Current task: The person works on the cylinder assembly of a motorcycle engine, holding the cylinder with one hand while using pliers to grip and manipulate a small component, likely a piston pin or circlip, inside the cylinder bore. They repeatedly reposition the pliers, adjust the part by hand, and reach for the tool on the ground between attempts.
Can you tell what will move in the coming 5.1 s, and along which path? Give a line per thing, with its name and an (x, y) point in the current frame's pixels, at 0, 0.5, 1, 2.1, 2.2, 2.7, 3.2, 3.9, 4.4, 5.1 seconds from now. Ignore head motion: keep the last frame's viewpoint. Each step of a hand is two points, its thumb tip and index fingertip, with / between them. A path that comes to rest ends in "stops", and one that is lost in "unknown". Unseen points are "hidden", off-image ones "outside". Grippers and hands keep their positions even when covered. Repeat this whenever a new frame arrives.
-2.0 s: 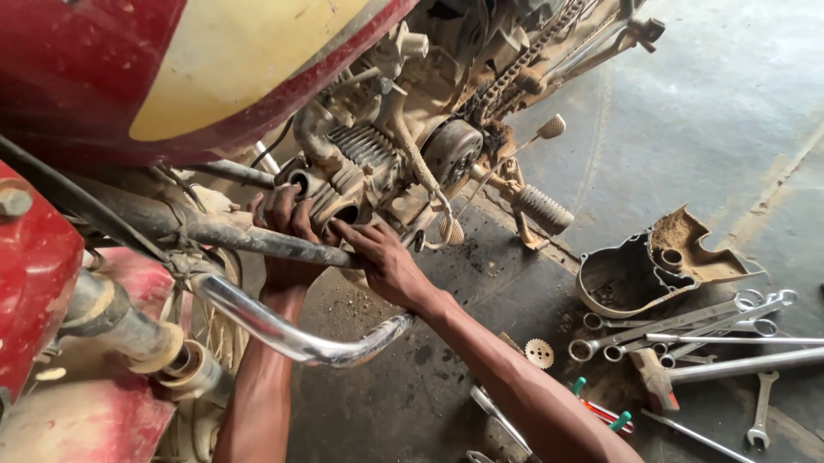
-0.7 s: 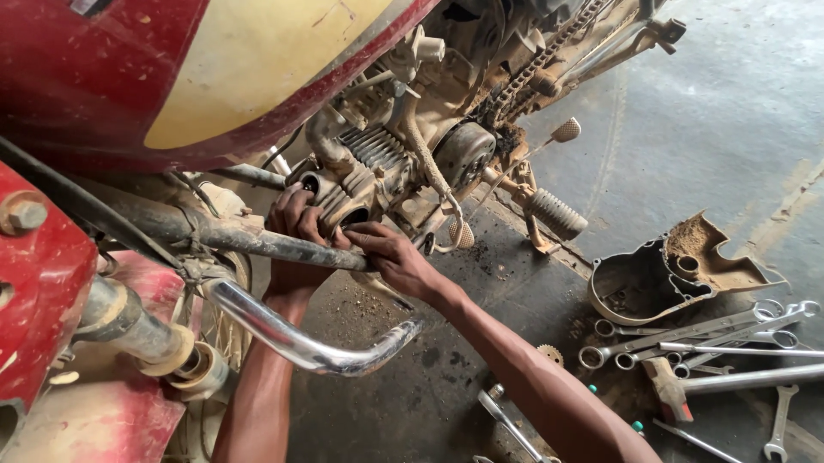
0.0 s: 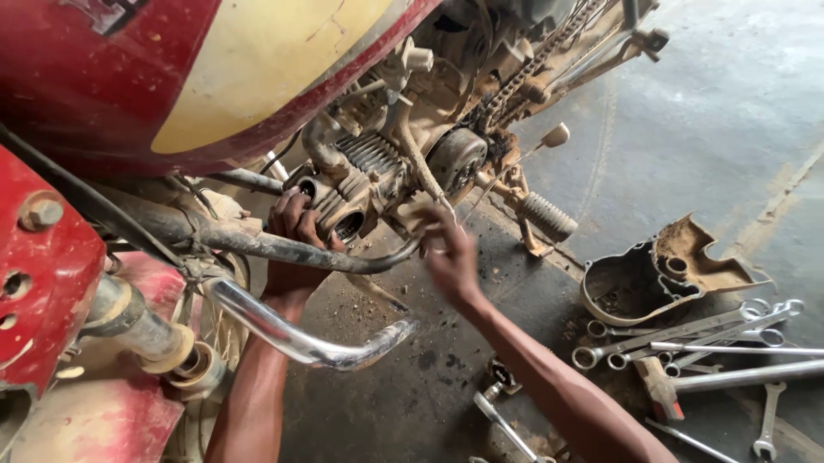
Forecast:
right hand: (428, 232)/(415, 210) (449, 168)/(492, 145) (460, 162)/(492, 154) (446, 176)/(498, 153) (446, 177)/(497, 154) (451, 173)/(495, 157) (450, 172)/(491, 160) (443, 221)/(456, 204) (362, 261)/(343, 229) (364, 264)/(345, 240)

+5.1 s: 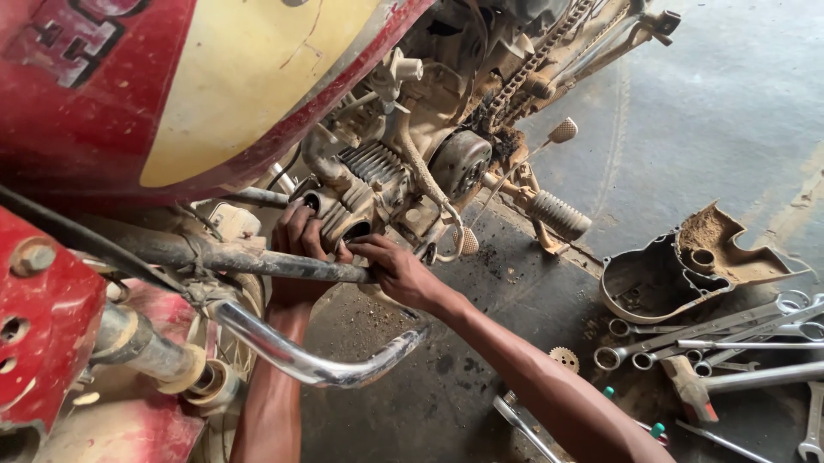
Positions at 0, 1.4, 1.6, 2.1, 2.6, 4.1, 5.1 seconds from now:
small toothed cam sprocket: (564, 360) (564, 360) (564, 360) (564, 360) (561, 366) (348, 231) (356, 228)
right hand: (368, 271)/(347, 248) (364, 268)/(353, 230) (370, 265)/(352, 228) (418, 264)/(397, 246) (575, 378)/(541, 346) (371, 238)/(372, 226) (378, 232)/(372, 215)

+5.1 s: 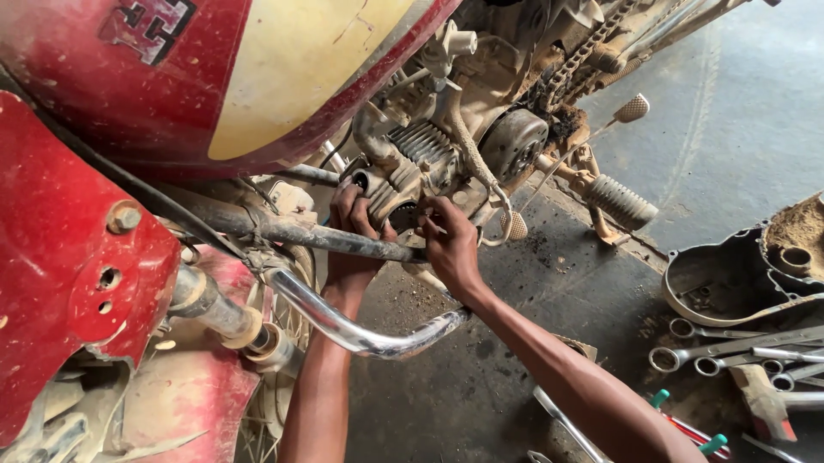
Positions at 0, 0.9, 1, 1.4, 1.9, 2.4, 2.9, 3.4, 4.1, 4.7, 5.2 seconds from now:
green-handled pliers: (680, 426) (680, 426) (680, 426) (680, 426) (680, 426) (680, 426) (680, 426) (680, 426) (680, 426) (611, 387) outside
dirty striped rag: outside outside outside outside outside outside outside outside outside (583, 435) (577, 419)
left hand: (385, 222)/(366, 197) (386, 217)/(366, 194) (386, 218)/(366, 195) (386, 216)/(366, 191) (387, 215)/(368, 192) (387, 217)/(369, 192) (410, 222)/(356, 182) (407, 215)/(356, 180) (400, 222)/(355, 185) stops
right hand: (425, 221)/(420, 204) (417, 213)/(414, 199) (418, 214)/(424, 202) (419, 222)/(420, 216) (422, 220)/(426, 212) (419, 215)/(428, 209) (417, 209)/(430, 213) (425, 223)/(428, 211) (618, 446)/(573, 408) (612, 376)/(621, 363) outside

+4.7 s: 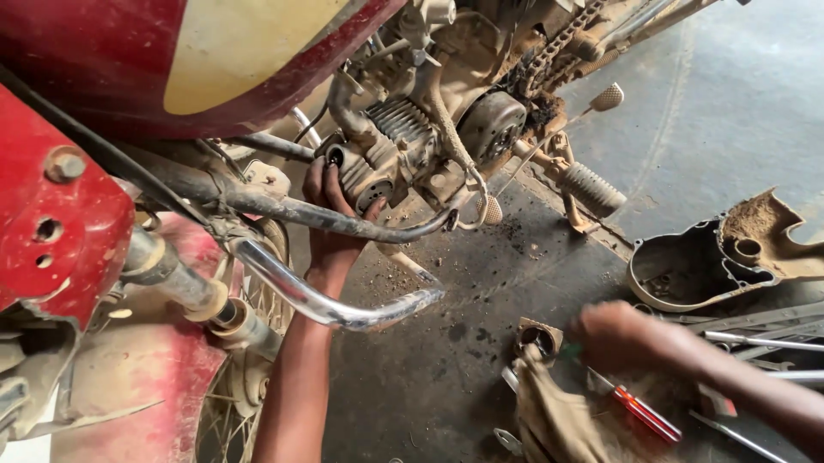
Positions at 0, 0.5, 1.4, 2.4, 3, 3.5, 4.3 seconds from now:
green-handled pliers: (574, 350) (592, 446) (402, 224) (421, 209) (428, 199) (435, 190) (429, 198)
dirty striped rag: (556, 414) (550, 397) stops
right hand: (585, 358)/(595, 346) (600, 445)/(605, 445) (423, 217)/(410, 234) (422, 216)/(412, 231) (420, 207)/(412, 223) (425, 202)/(419, 224) (419, 214)/(417, 229)

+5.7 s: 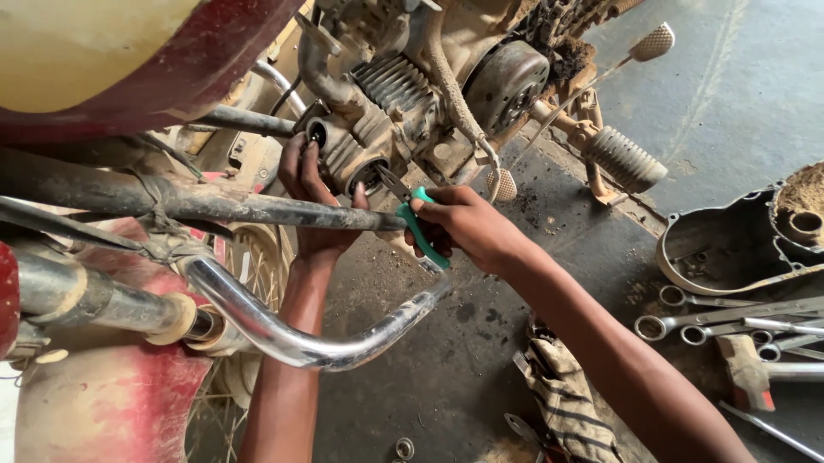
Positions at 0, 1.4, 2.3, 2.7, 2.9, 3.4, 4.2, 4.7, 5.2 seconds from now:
green-handled pliers: (411, 206) (403, 210) (405, 213) (407, 216) (407, 214) (402, 216) (421, 225) (415, 223) (432, 222)
left hand: (361, 184)/(312, 143) (357, 181)/(310, 142) (361, 181)/(311, 145) (364, 173)/(307, 146) (358, 184)/(311, 147) (361, 182)/(308, 145) (362, 185)/(312, 146) (366, 191)/(314, 144) (376, 206)/(317, 147)
right hand: (415, 201)/(408, 223) (411, 199)/(398, 223) (411, 208)/(404, 230) (415, 206)/(401, 226) (414, 207)/(401, 225) (405, 208)/(392, 233) (428, 219)/(410, 235) (418, 216)/(404, 234) (436, 229)/(425, 226)

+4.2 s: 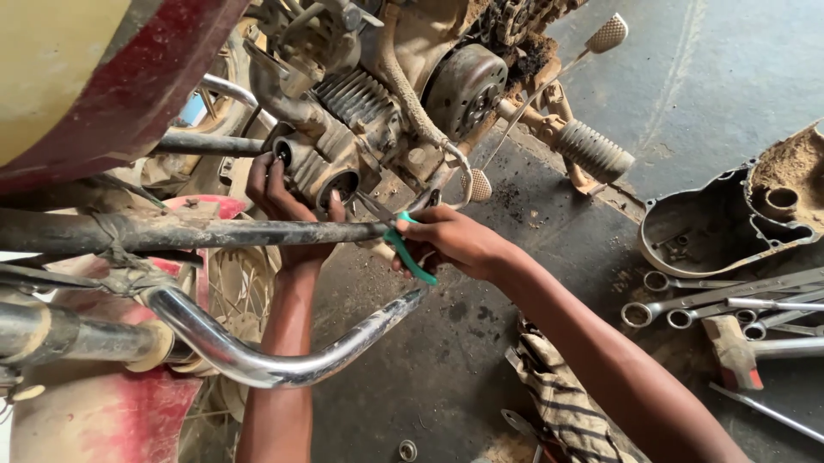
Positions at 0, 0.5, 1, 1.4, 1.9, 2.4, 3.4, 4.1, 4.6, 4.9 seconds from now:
green-handled pliers: (397, 226) (390, 224) (409, 222) (400, 224) (382, 219) (386, 212) (395, 207) stops
left hand: (335, 192)/(279, 159) (341, 197)/(282, 157) (351, 211)/(285, 159) (351, 213)/(287, 158) (357, 207)/(287, 158) (352, 204)/(286, 156) (349, 190)/(288, 151) (345, 191)/(288, 151) stops
right hand: (402, 220)/(388, 236) (392, 218)/(382, 236) (412, 228)/(403, 226) (407, 223)/(393, 231) (393, 214)/(375, 231) (405, 202)/(386, 220) (399, 199)/(394, 224) (397, 194)/(392, 222) (396, 196)/(396, 224) (396, 192)/(389, 221)

